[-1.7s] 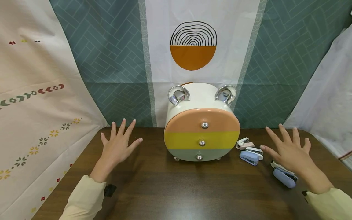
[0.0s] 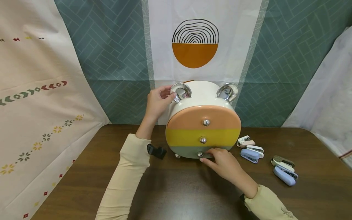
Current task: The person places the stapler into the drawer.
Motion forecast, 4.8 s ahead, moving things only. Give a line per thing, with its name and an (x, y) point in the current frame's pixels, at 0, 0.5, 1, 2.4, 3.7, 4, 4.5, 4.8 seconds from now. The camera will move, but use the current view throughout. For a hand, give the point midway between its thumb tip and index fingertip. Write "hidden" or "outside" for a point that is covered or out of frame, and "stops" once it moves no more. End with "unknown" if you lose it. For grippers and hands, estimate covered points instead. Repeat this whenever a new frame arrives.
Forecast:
green drawer with silver knob: (199, 152) (198, 152) (197, 152) (202, 161) (206, 176) stops
right hand: (202, 158) (200, 160) (201, 159) (202, 175) (207, 213) (220, 214) (267, 174) (281, 172)

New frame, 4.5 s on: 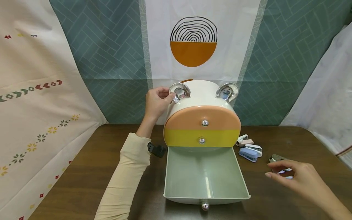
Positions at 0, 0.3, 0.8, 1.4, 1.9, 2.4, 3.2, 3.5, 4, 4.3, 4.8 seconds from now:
light blue stapler: (284, 174) (284, 174) (282, 174) (281, 173) (273, 166) (248, 172) (217, 189) (209, 190) (201, 192) stops
right hand: (266, 173) (280, 171) (285, 175) (284, 176) (277, 169) (250, 173) (219, 190) (212, 193) (205, 192) (216, 181) (254, 159)

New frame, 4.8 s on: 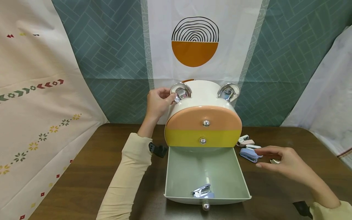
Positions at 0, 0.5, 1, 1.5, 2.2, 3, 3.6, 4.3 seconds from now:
olive and cream stapler: (276, 162) (276, 162) (282, 163) (283, 164) (276, 162) (234, 174) (218, 186) (208, 189)
right hand: (255, 159) (280, 159) (284, 165) (286, 165) (281, 162) (237, 174) (220, 188) (210, 191)

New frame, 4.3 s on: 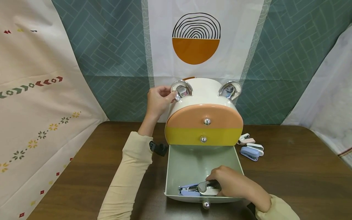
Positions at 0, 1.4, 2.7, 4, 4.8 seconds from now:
light blue stapler: (250, 153) (250, 153) (255, 153) (212, 176) (204, 178)
right hand: (211, 190) (253, 153) (258, 155) (212, 176) (209, 175)

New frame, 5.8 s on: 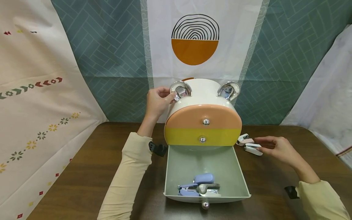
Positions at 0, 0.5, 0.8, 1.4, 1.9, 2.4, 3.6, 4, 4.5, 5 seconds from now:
white stapler: (253, 149) (253, 149) (253, 149) (257, 151) (259, 152) (238, 166) (209, 176) stops
right hand: (255, 145) (256, 148) (255, 150) (259, 151) (262, 153) (239, 166) (209, 175) (209, 175) (234, 160) (248, 141)

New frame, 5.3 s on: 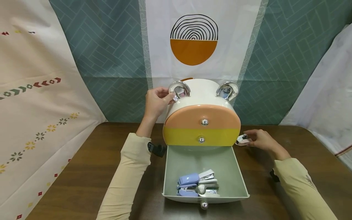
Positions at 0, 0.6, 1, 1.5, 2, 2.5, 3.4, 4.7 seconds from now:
pink and white stapler: (243, 141) (243, 141) (245, 144) (249, 149) (247, 162) (232, 173) (219, 185) (218, 181)
right hand: (244, 139) (244, 140) (247, 144) (252, 150) (249, 163) (233, 172) (221, 182) (216, 201)

